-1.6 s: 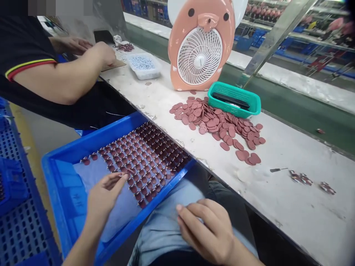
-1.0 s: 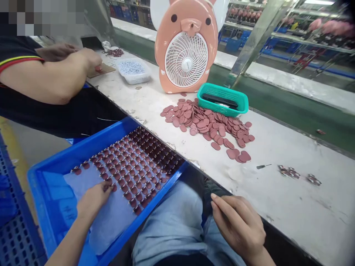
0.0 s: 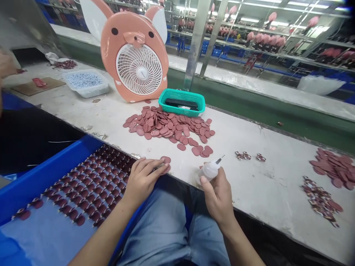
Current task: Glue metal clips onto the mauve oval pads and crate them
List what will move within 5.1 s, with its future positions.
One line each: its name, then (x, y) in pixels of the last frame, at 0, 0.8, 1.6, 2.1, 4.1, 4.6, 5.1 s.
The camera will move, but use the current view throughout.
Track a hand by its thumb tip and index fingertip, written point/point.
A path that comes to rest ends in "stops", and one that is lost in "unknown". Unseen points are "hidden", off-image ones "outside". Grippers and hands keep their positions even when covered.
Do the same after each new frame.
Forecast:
translucent glue bottle: (209, 171) (198, 195) (228, 240) (227, 242) (224, 164) stops
mauve oval pad: hidden (163, 196) (165, 211) (164, 212) hidden hidden (170, 198)
small metal clip: (280, 123) (280, 123) (280, 123) (280, 123) hidden hidden (274, 118)
left hand: (160, 170)/(168, 167) (162, 196)/(162, 186) (163, 213)/(165, 195) (167, 214)/(166, 198) unknown
right hand: (203, 176)/(204, 169) (194, 205)/(199, 184) (229, 260)/(216, 215) (224, 260)/(213, 215) (241, 149)/(244, 135) (244, 105)/(248, 106) (277, 116)/(270, 117)

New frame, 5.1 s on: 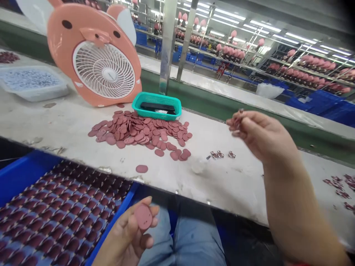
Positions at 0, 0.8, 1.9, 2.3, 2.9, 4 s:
mauve oval pad: (143, 216) outside outside outside outside (46, 264)
small metal clip: (236, 122) hidden outside outside outside (50, 254)
left hand: (141, 215)/(146, 203) outside/(152, 243) (134, 264)/(148, 244) (129, 263)/(142, 244) (117, 260)/(132, 248) (72, 247)/(76, 250)
right hand: (238, 121)/(233, 121) outside outside outside outside/(115, 260) outside

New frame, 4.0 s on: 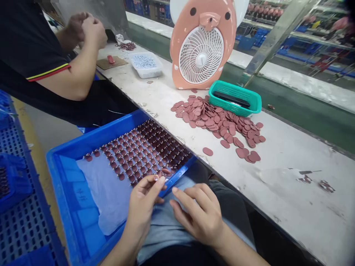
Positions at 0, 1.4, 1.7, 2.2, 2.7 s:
translucent glue bottle: (276, 177) (276, 177) (276, 177) (307, 167) (244, 188)
mauve oval pad: (160, 177) hidden (145, 185) stops
mauve oval pad: (207, 151) (207, 151) (209, 157) (212, 168) (228, 196)
small metal clip: (164, 173) hidden (142, 184) stops
left hand: (164, 177)/(159, 180) (148, 162)/(145, 155) (210, 164)/(215, 152) (217, 168)/(214, 167) (240, 211)/(231, 192)
right hand: (176, 200)/(173, 191) (260, 189)/(271, 180) (280, 164)/(303, 167) (317, 164)/(292, 158) (239, 192)/(229, 180)

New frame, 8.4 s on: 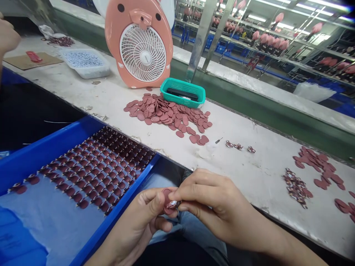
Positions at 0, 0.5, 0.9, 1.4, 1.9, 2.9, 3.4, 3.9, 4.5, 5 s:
mauve oval pad: (168, 200) (165, 199) (162, 202) (159, 206) (155, 208) (140, 170) (92, 187) (84, 214) stops
small metal clip: (174, 203) (169, 207) (164, 211) (161, 215) (157, 207) (133, 179) (84, 191) (78, 215) (79, 211) (80, 211)
left hand: (172, 193)/(178, 199) (166, 192)/(173, 195) (163, 193)/(170, 194) (162, 193)/(169, 193) (156, 191)/(164, 195) (135, 185)/(138, 185) (100, 191)/(97, 194) (82, 215)/(85, 215) (81, 211)/(82, 210) (184, 157)/(184, 137)
right hand: (181, 208)/(165, 204) (176, 206)/(165, 203) (172, 208)/(160, 205) (169, 207)/(158, 208) (166, 215)/(153, 198) (152, 183)/(145, 176) (134, 207)/(127, 200) (163, 197)/(155, 195) (179, 188)/(174, 185) (199, 151)/(207, 145)

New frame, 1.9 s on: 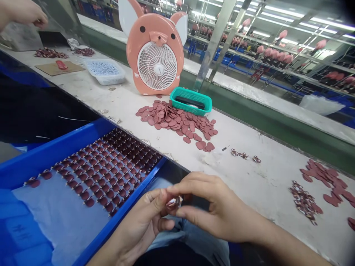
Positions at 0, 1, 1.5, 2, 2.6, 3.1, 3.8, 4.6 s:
translucent glue bottle: (214, 157) (214, 157) (214, 157) (214, 157) (214, 157) (213, 156) (212, 167) (191, 186)
mauve oval pad: (172, 202) (155, 170) (106, 183) (92, 211) (92, 209) (94, 209) stops
mauve oval pad: hidden hidden hidden hidden hidden hidden (182, 164) (171, 211)
small metal clip: (175, 201) (150, 177) (100, 187) (86, 212) (88, 208) (89, 207) stops
left hand: (169, 190)/(175, 195) (148, 184)/(148, 185) (112, 188)/(108, 192) (89, 213)/(91, 212) (89, 208)/(89, 208) (191, 162)/(191, 143) (179, 165)/(185, 162) (170, 201)/(176, 200)
right hand: (178, 213)/(167, 195) (163, 184)/(157, 176) (144, 205)/(139, 198) (171, 199)/(164, 196) (186, 191)/(182, 187) (206, 157)/(213, 152) (200, 166)/(204, 163) (178, 195)/(183, 178)

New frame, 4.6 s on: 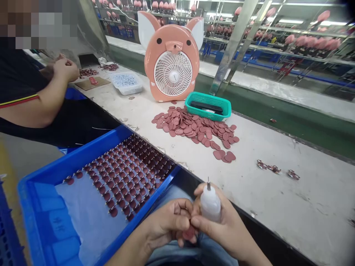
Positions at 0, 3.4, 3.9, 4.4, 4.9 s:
translucent glue bottle: (210, 205) (247, 177) (238, 172) stops
mauve oval pad: (189, 232) (180, 195) (186, 201) (193, 208) (200, 216)
small metal clip: (275, 169) (275, 169) (275, 169) (287, 165) (209, 214)
left hand: (187, 221)/(194, 218) (182, 191)/(179, 184) unknown
right hand: (196, 215)/(201, 194) (252, 186)/(239, 169) (255, 176)/(259, 163) (285, 164)/(276, 165) (216, 223)/(209, 217)

